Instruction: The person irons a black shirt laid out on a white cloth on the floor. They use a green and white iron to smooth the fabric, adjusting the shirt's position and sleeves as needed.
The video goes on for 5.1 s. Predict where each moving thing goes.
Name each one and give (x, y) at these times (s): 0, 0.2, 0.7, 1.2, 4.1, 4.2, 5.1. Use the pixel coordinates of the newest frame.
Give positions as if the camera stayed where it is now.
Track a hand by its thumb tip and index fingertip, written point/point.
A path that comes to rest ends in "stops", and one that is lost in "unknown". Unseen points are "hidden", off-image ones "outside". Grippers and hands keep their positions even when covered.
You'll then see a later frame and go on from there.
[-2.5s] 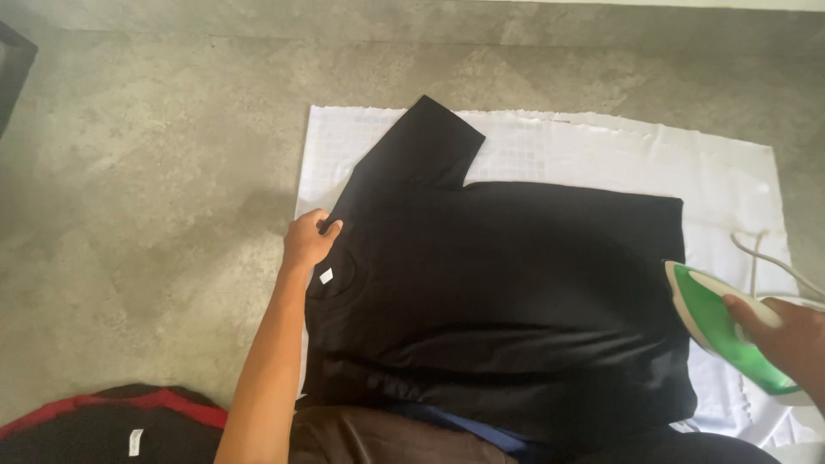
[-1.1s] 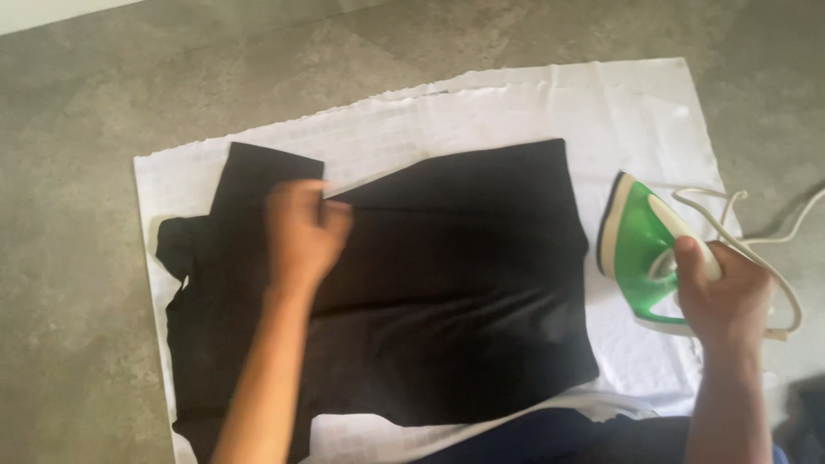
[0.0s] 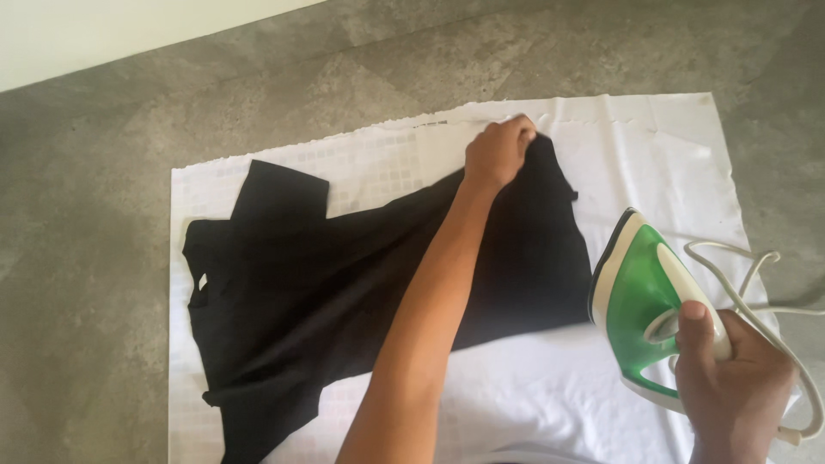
black T-shirt: (380, 277) (369, 272) (384, 265) (389, 282) (394, 285) (396, 274) (361, 262)
green and white iron: (648, 307) (641, 307) (673, 308) (739, 327) hidden (619, 292) (464, 405)
left hand: (528, 138)/(529, 145) (532, 163)/(494, 129) (546, 132)/(544, 117) (593, 339)/(587, 339) (239, 346)/(220, 338) (255, 345)/(224, 338) (283, 390)/(314, 362)
right hand: (689, 302)/(681, 360) (683, 303)/(681, 362) (716, 305)/(705, 366) (812, 328)/(763, 378) unknown

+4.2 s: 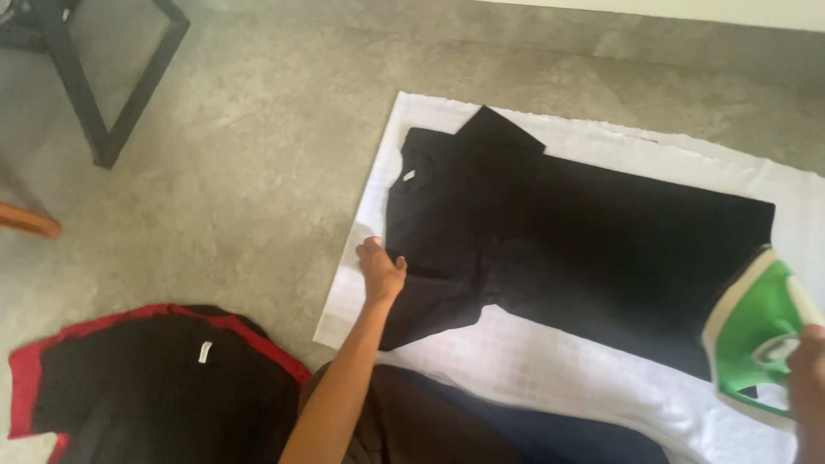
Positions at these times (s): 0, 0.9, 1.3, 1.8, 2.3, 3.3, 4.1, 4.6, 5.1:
black T-shirt: (561, 245) (562, 222) (560, 228) stops
green and white iron: (761, 338) (619, 361) (625, 386) (589, 363) (456, 283) (437, 263) (422, 314) (466, 309) (441, 283)
left hand: (401, 257)/(379, 241) (420, 300)/(461, 288) (462, 294)/(454, 291) (432, 263)/(433, 229) (415, 310)/(425, 285) (415, 316)/(420, 301) (383, 275)/(410, 268) (406, 293)/(409, 268) (405, 302)/(413, 301)
right hand: (817, 331)/(799, 361) (643, 358)/(652, 387) (661, 385)/(684, 438) (609, 357)/(626, 396) (440, 264)/(450, 259) (427, 238)/(429, 221) (409, 327)/(399, 314) (454, 296)/(460, 278) (427, 268)/(433, 254)

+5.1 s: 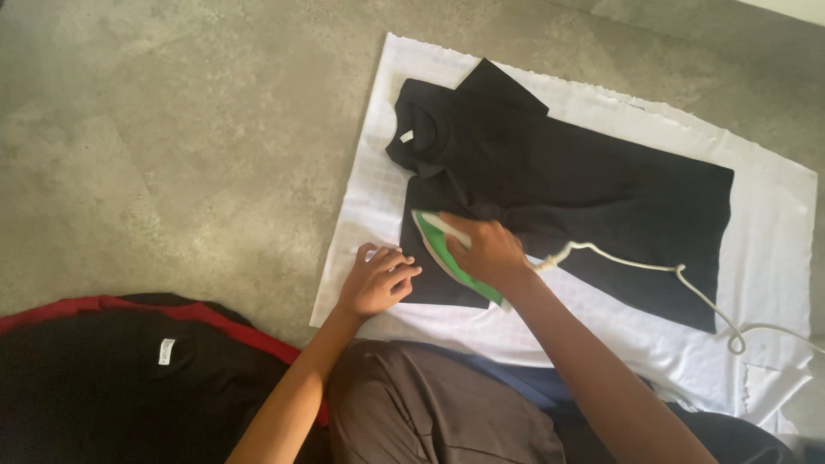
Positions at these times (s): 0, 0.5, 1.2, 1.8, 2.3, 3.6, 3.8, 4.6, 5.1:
green and white iron: (458, 255) (439, 227) (454, 224) (657, 312) outside (494, 239) (537, 255) (517, 237) (670, 287)
left hand: (405, 276)/(416, 274) (403, 277)/(419, 272) (408, 298)/(416, 271) (388, 315)/(394, 317) (524, 317)/(534, 301) (431, 342)/(463, 313) (444, 329)/(450, 325) (430, 270)/(400, 198) (431, 277)/(400, 197)
right hand: (444, 240)/(443, 224) (416, 208)/(411, 195) (430, 208)/(427, 198) (655, 293)/(649, 268) outside (456, 235)/(489, 229) (501, 253)/(532, 250) (478, 230)/(512, 230) (645, 266)/(667, 277)

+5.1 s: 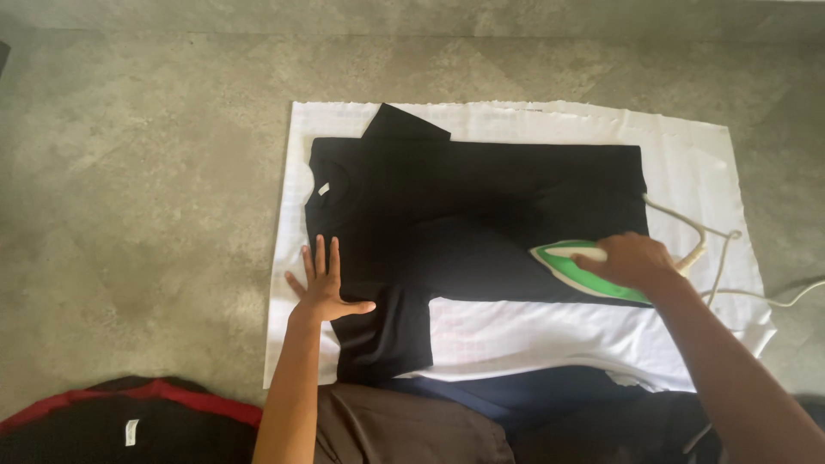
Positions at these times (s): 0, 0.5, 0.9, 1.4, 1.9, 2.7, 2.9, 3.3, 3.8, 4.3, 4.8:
green and white iron: (599, 271) (450, 251) (570, 273) (472, 259) (607, 275) (585, 230) (618, 239) (527, 269) (589, 271) (390, 250) (470, 243)
left hand: (376, 309)/(334, 240) (375, 309)/(333, 239) (376, 310)/(335, 240) (375, 310)/(333, 240) (423, 292)/(416, 259) (421, 292)/(393, 255) (421, 291)/(393, 256) (419, 294)/(390, 259) (427, 297)/(394, 256) (375, 303)/(315, 268) (372, 308)/(339, 252)
right hand: (567, 256)/(600, 261) (408, 255)/(446, 248) (538, 269)/(576, 271) (428, 278)/(460, 265) (576, 278)/(611, 274) (552, 227)/(591, 231) (583, 233)/(620, 242) (482, 277)/(509, 276) (559, 267)/(589, 265) (345, 246)/(383, 244) (432, 235)/(465, 236)

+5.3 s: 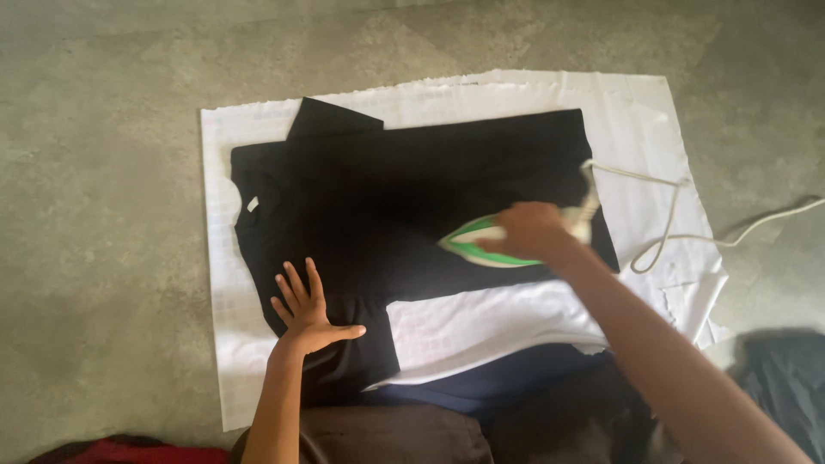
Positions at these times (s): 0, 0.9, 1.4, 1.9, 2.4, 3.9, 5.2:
green and white iron: (507, 238) (528, 256) (493, 249) (622, 194) (616, 168) (544, 239) hidden
left hand: (367, 335)/(309, 262) (366, 339)/(299, 265) (367, 342)/(297, 270) (470, 291)/(466, 243) (648, 303)/(638, 228) (286, 210)/(276, 197) (283, 16)/outside
right hand: (474, 242)/(502, 233) (495, 275)/(536, 259) (451, 265)/(485, 252) (591, 187)/(624, 192) (593, 149)/(633, 169) (525, 230)/(558, 239) unknown

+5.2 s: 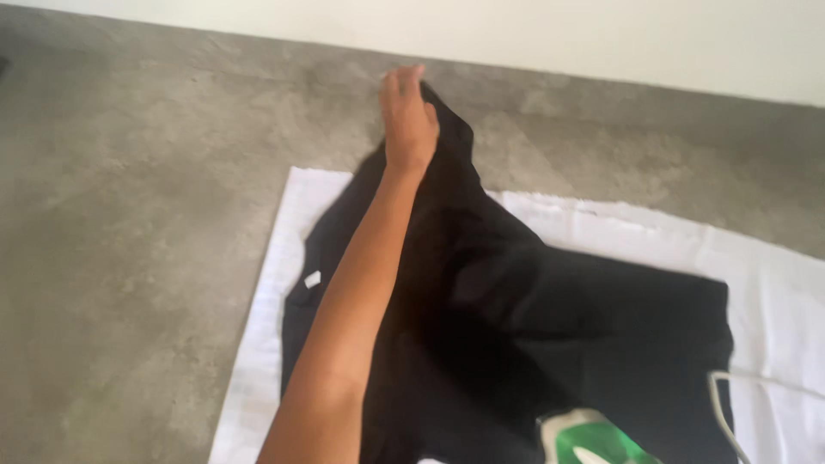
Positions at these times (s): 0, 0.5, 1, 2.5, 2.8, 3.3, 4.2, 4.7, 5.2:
black T-shirt: (503, 348) (477, 315) (463, 321) (489, 313) (523, 340) (515, 332) (511, 354) stops
green and white iron: hidden outside outside outside outside outside (495, 336) (468, 338) (521, 299)
left hand: (425, 99)/(430, 76) (649, 300)/(657, 292) (648, 349)/(668, 317) outside outside outside (358, 376)/(355, 331) (353, 383)/(354, 343) (350, 384)/(355, 343)

